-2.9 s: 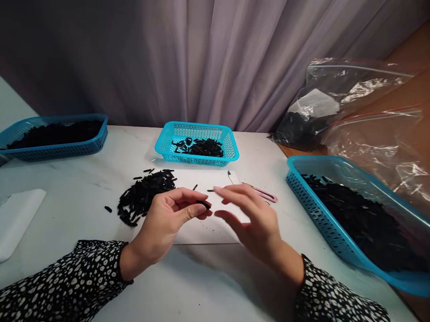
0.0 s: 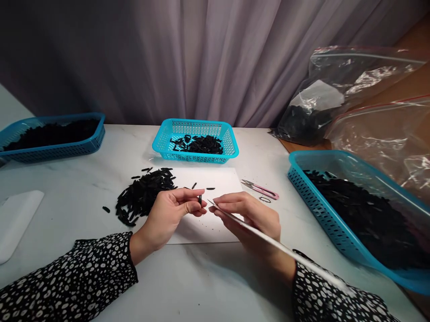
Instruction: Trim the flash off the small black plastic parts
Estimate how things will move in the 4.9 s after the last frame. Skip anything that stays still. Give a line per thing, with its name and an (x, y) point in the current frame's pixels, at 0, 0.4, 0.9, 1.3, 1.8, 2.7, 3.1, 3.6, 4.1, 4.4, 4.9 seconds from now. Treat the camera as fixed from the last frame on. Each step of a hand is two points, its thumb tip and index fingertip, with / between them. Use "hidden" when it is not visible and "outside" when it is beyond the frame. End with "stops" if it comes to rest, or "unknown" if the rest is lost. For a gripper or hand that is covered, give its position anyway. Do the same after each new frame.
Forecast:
white craft knife: (272, 242) (262, 252) (245, 263) (253, 237) (232, 208) (242, 183) stops
small black plastic part: (200, 200) (201, 202) (202, 202) (201, 201) (196, 198) (218, 182) (207, 185) (222, 183) hidden hidden hidden
small black plastic part: (210, 189) (210, 189) (210, 189) (210, 189) (210, 189) (206, 181) (198, 178) (202, 184) (203, 190) (209, 193) (215, 187)
left hand: (204, 200)/(205, 190) (204, 204)/(207, 193) (205, 203)/(204, 188) (206, 203)/(204, 188) (198, 199)/(202, 188) (204, 183)/(202, 189) (197, 178)/(197, 177) (198, 181)/(194, 181) (200, 186)/(196, 189) (201, 190)/(202, 190) (188, 197)/(192, 192)
right hand: (221, 211)/(218, 213) (216, 213)/(208, 216) (213, 217)/(204, 220) (225, 196)/(220, 203) (239, 182)/(233, 184) (219, 180)/(221, 181) (209, 186)/(209, 184) (225, 178)/(225, 190) (211, 192)/(211, 186) (211, 192)/(211, 195) (218, 183)/(224, 194)

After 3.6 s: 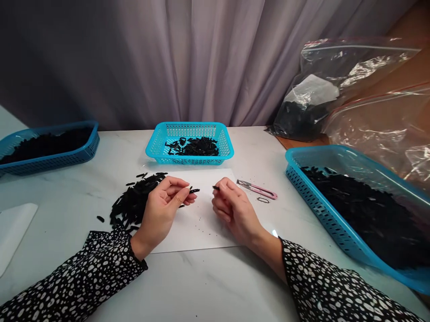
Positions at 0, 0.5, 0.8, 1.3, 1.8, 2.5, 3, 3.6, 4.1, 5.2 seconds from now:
small black plastic part: (194, 191) (195, 196) (203, 199) (209, 193) (203, 200) hidden hidden hidden hidden hidden
handful of black plastic parts: hidden hidden hidden (181, 198) (182, 191) (194, 208) (192, 210) (190, 208) (191, 199) (184, 195)
left hand: (191, 187)/(187, 187) (193, 193)/(189, 196) (195, 196)/(196, 196) (184, 203)/(188, 198) (187, 191)/(187, 194) (201, 196)/(198, 199) (202, 193)/(202, 208) (197, 191)/(201, 203) (202, 198)/(198, 191) (196, 194)/(198, 191)
right hand: (218, 183)/(219, 195) (204, 198)/(204, 192) (204, 197)/(205, 200) (211, 188)/(218, 199) (207, 194)/(214, 203) (203, 201)/(203, 207) (208, 194)/(212, 204) (208, 195)/(205, 195) (215, 190)/(214, 192) (208, 197)/(214, 209)

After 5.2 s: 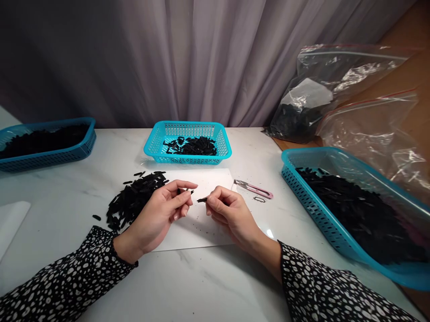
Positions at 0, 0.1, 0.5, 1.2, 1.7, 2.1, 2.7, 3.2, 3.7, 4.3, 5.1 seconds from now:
handful of black plastic parts: (183, 193) (182, 196) (179, 202) (181, 199) (184, 190) (194, 192) (192, 198) (194, 201) (194, 201) (194, 198) (197, 196)
left hand: (195, 193)/(197, 190) (196, 196)/(200, 195) (201, 201)/(204, 203) (200, 199)/(199, 185) (191, 192)/(190, 190) (198, 193)/(198, 194) (204, 199)/(192, 204) (206, 203)/(191, 207) (207, 204)/(192, 208) (204, 201)/(192, 207) (201, 194)/(193, 207)
right hand: (207, 196)/(213, 208) (208, 195)/(214, 207) (207, 197)/(214, 209) (204, 196)/(205, 206) (207, 194)/(207, 205) (208, 195)/(207, 201) (208, 200)/(207, 211) (210, 199)/(209, 212) (212, 200)/(205, 207) (212, 200)/(205, 202) (210, 196)/(208, 202)

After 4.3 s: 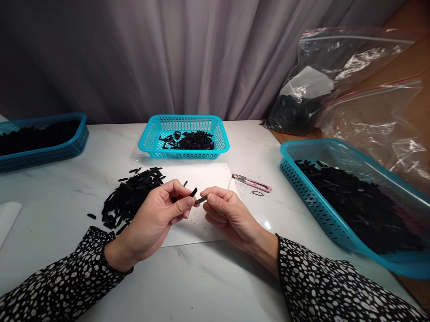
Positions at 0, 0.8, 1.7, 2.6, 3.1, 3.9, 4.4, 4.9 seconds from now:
left hand: (199, 197)/(188, 204) (196, 190)/(189, 204) (190, 192)/(190, 192) (192, 189)/(190, 178) (197, 196)/(190, 181) (194, 196)/(191, 181) (200, 205)/(199, 202) (191, 192)/(192, 189)
right hand: (208, 196)/(201, 198) (206, 192)/(204, 199) (203, 193)/(206, 202) (214, 189)/(215, 196) (202, 190)/(205, 203) (205, 192)/(201, 203) (201, 196)/(206, 210) (202, 188)/(200, 203)

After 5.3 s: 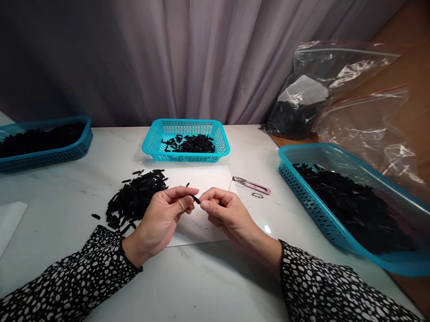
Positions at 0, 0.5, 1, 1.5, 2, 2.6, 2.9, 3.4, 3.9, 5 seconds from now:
small black plastic part: hidden hidden hidden hidden (197, 192) (205, 194) (203, 197) (211, 185) hidden hidden
left hand: (198, 196)/(196, 192) (198, 197)/(197, 192) (193, 189)/(195, 174) (185, 186)/(187, 189) (196, 191)/(195, 187) (206, 199)/(204, 192) (204, 198)/(203, 196) (190, 191)/(192, 190) (178, 204)/(179, 198) (201, 198)/(200, 196)
right hand: (199, 201)/(201, 205) (201, 201)/(205, 207) (211, 190)/(209, 195) (304, 177)/(303, 181) (201, 191)/(199, 199) (209, 193)/(207, 201) (209, 195)/(207, 204) (224, 185)/(221, 191) unknown

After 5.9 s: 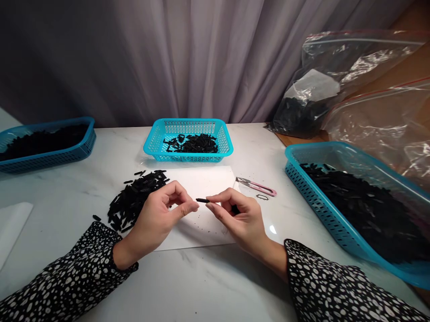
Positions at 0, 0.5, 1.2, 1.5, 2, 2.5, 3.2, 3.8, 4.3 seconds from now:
left hand: (198, 201)/(191, 210) (201, 208)/(200, 206) (204, 213)/(201, 209) (203, 213)/(199, 209) (201, 208)/(196, 210) (200, 198)/(193, 212) (170, 203)/(171, 203) (174, 204)/(171, 207) (176, 204)/(180, 208)
right hand: (210, 203)/(208, 205) (210, 205)/(207, 207) (210, 208)/(208, 210) (211, 208)/(208, 211) (207, 209)/(207, 212) (205, 205)/(210, 213) (208, 197)/(218, 206) (215, 192)/(225, 205) (209, 197)/(208, 196)

